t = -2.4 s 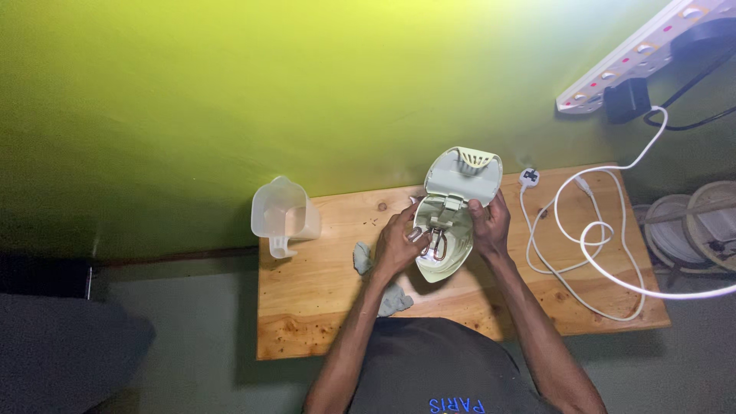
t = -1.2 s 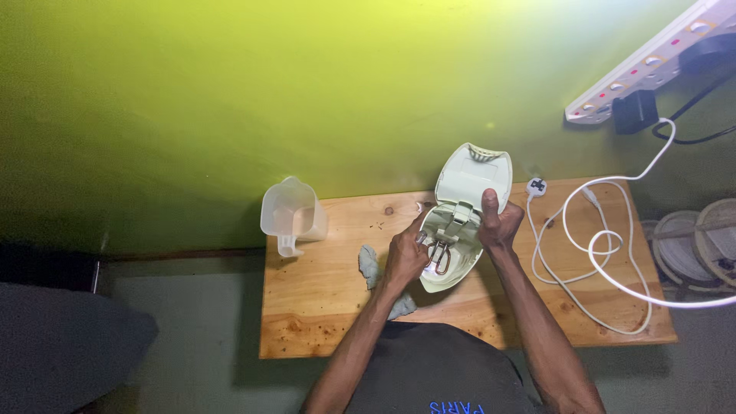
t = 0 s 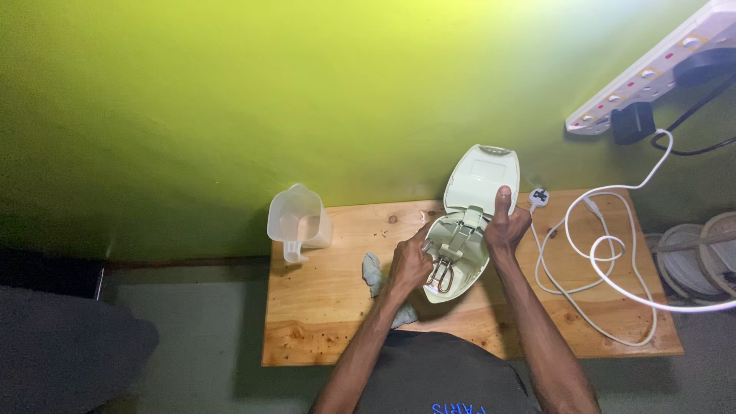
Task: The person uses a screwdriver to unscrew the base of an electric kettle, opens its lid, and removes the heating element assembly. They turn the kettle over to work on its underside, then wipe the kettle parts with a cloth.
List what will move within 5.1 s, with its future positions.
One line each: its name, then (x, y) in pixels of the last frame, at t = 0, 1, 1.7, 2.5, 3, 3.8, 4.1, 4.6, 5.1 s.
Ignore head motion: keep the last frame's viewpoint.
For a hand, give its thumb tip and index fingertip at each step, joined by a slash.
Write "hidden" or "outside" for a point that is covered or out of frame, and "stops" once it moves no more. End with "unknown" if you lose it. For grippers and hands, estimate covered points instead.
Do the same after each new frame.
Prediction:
pale green electric kettle: (458, 253) (456, 251) (457, 248) (447, 254) (434, 262) (416, 268) (406, 272) (399, 278) (389, 280)
clear-handled screwdriver: (427, 243) (422, 239) (428, 236) (411, 243) (392, 243) (359, 247) (350, 248) (350, 242) (336, 237)
left hand: (423, 254)/(434, 218) (421, 253)/(432, 219) (423, 252)/(435, 215) (416, 252)/(421, 218) (404, 257)/(413, 228) (376, 262)/(389, 232) (366, 265)/(381, 235) (362, 262)/(378, 235) (350, 258)/(364, 230)
right hand: (505, 190)/(493, 218) (504, 188)/(486, 201) (522, 190)/(504, 188) (511, 183)/(495, 180) (466, 195)/(462, 187) (448, 226)/(434, 226) (444, 227)/(428, 229) (442, 228)/(414, 243) (435, 235)/(408, 242)

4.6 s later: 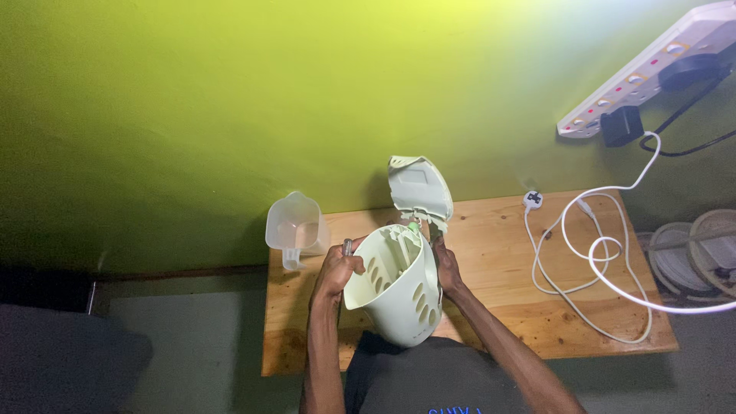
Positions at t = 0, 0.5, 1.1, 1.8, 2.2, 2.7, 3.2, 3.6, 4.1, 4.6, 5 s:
pale green electric kettle: (398, 283) (388, 286) (389, 293) (423, 282) (428, 261) (435, 247) (430, 253) (433, 255) (443, 257) (442, 255) (446, 249)
clear-handled screwdriver: (347, 248) (334, 244) (336, 250) (384, 248) (389, 232) (396, 210) hidden hidden hidden (403, 237) (404, 230)
left hand: (360, 268)/(375, 241) (348, 264)/(362, 236) (353, 261)/(365, 240) (407, 238)/(401, 239) (430, 223)/(413, 205) (424, 205)/(424, 207) (387, 217)/(410, 229) (392, 223)/(411, 236) (411, 227)/(421, 228) (428, 233)/(423, 227) (424, 223)/(417, 219)
right hand: (439, 233)/(411, 248) (432, 240)/(405, 247) (440, 256)/(410, 257) (475, 271)/(455, 284) (478, 258)/(460, 266) (484, 244)/(467, 250) (479, 227)/(472, 235) (450, 241)/(466, 224) (445, 264)/(472, 221) (440, 283)/(475, 219) (444, 272)/(477, 216)

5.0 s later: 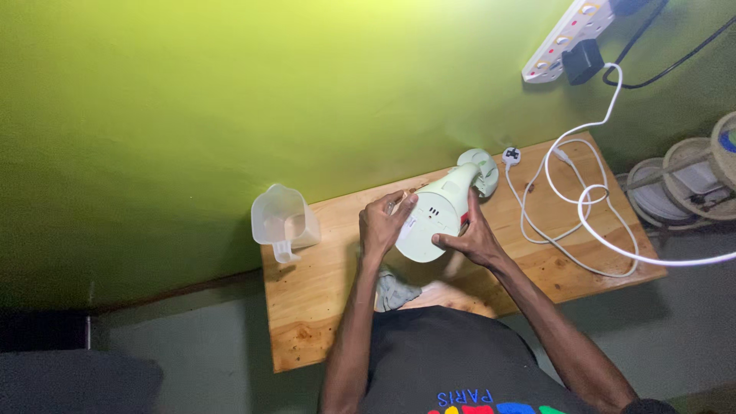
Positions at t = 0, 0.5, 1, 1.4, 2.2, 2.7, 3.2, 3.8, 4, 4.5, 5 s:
clear-handled screwdriver: (391, 207) (383, 240) (389, 243) (392, 257) (393, 255) (394, 252) (389, 256) (395, 254) (392, 253) (377, 252) (378, 247)
left hand: (410, 197)/(402, 195) (364, 226)/(387, 231) (371, 232)/(393, 236) (393, 237)/(408, 242) (369, 249)/(388, 248) (397, 236)/(412, 242) (369, 251)/(387, 250) (376, 251)/(392, 250) (372, 249)/(389, 249) (362, 255)/(379, 242) (360, 249)/(379, 239)
right hand: (436, 241)/(461, 181) (432, 233)/(459, 177) (428, 235)/(455, 183) (422, 236)/(446, 184) (422, 234)/(450, 183) (421, 233)/(447, 184) (421, 229)/(444, 184) (419, 230)/(442, 185) (419, 231)/(442, 185) stops

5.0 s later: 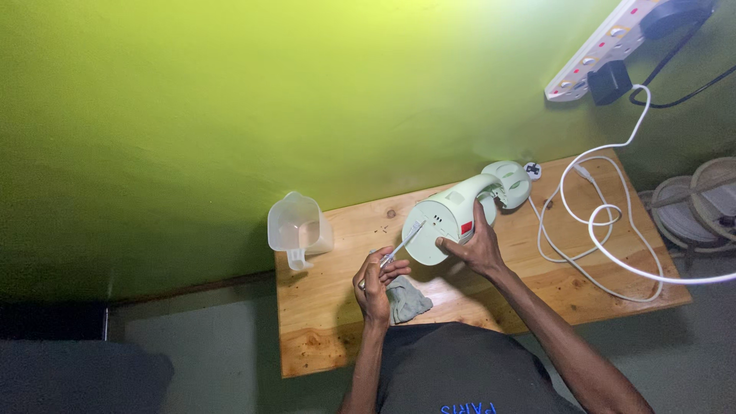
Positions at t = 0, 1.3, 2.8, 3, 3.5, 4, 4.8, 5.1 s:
pale green electric kettle: (445, 221) (444, 258) (447, 264) (446, 263) (438, 263) (440, 269) (454, 233) (455, 227)
clear-handled screwdriver: (390, 256) (406, 230) (396, 222) (390, 227) (393, 221) (397, 229) (404, 251) (405, 266)
left hand: (372, 258)/(391, 248) (429, 246)/(413, 239) (424, 221)/(408, 221) (424, 231)/(398, 227) (424, 227)/(403, 228) (426, 219)/(408, 230) (402, 284)/(407, 236) (399, 287)/(406, 253)
right hand: (438, 243)/(463, 196) (416, 295)/(418, 271) (445, 261)/(435, 278) (443, 263)/(437, 280) (433, 274)/(425, 274) (439, 260)/(430, 273) (512, 183)/(496, 192) (515, 177)/(504, 183)

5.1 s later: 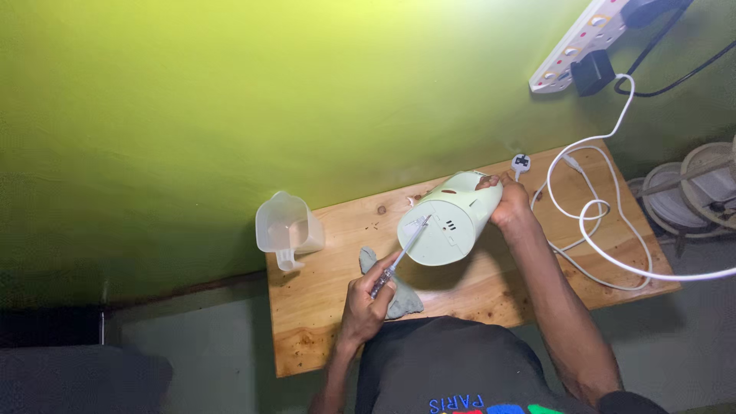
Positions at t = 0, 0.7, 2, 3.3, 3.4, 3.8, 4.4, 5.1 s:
pale green electric kettle: (447, 221) (441, 228) (449, 226) (420, 238) (423, 233) (427, 229) stops
clear-handled screwdriver: (397, 262) (406, 259) (419, 250) (392, 244) (395, 239) (397, 242) (393, 242) (394, 232)
left hand: (391, 284)/(397, 249) (402, 270)/(406, 253) (424, 260)/(430, 242) (384, 251)/(386, 244) (388, 244)/(393, 231) (394, 255)/(396, 233) (393, 253)/(390, 235) (394, 237)/(392, 230)
right hand: (507, 169)/(495, 175) (487, 181)/(479, 180) (463, 178)/(461, 180) (438, 180)/(437, 183) (442, 176)/(443, 179) (449, 173)/(449, 177) stops

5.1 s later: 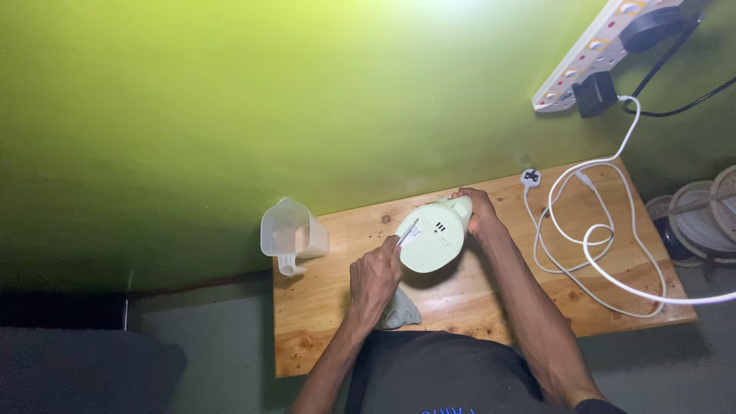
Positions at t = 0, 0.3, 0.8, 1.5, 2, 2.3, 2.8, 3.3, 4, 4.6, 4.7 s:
clear-handled screwdriver: (399, 241) (397, 242) (395, 251) (402, 246) (412, 255) (402, 259) (412, 262) (403, 256) (435, 275) (436, 265) (435, 266)
left hand: (398, 246)/(397, 239) (392, 248)/(394, 239) (390, 256)/(390, 254) (405, 253)/(405, 235) (410, 258)/(409, 255) (408, 261)/(405, 262) (414, 260)/(415, 257) (408, 256)/(403, 262) (433, 257)/(447, 275) (440, 261)/(446, 280) (439, 263)/(444, 277)
right hand: (455, 181)/(456, 185) (456, 182)/(454, 187) (456, 186)/(449, 191) (461, 184)/(461, 186) (465, 185)/(460, 187) (460, 187)/(456, 190) (468, 190)/(467, 193) (478, 205)/(465, 205) (486, 219)/(473, 216) stops

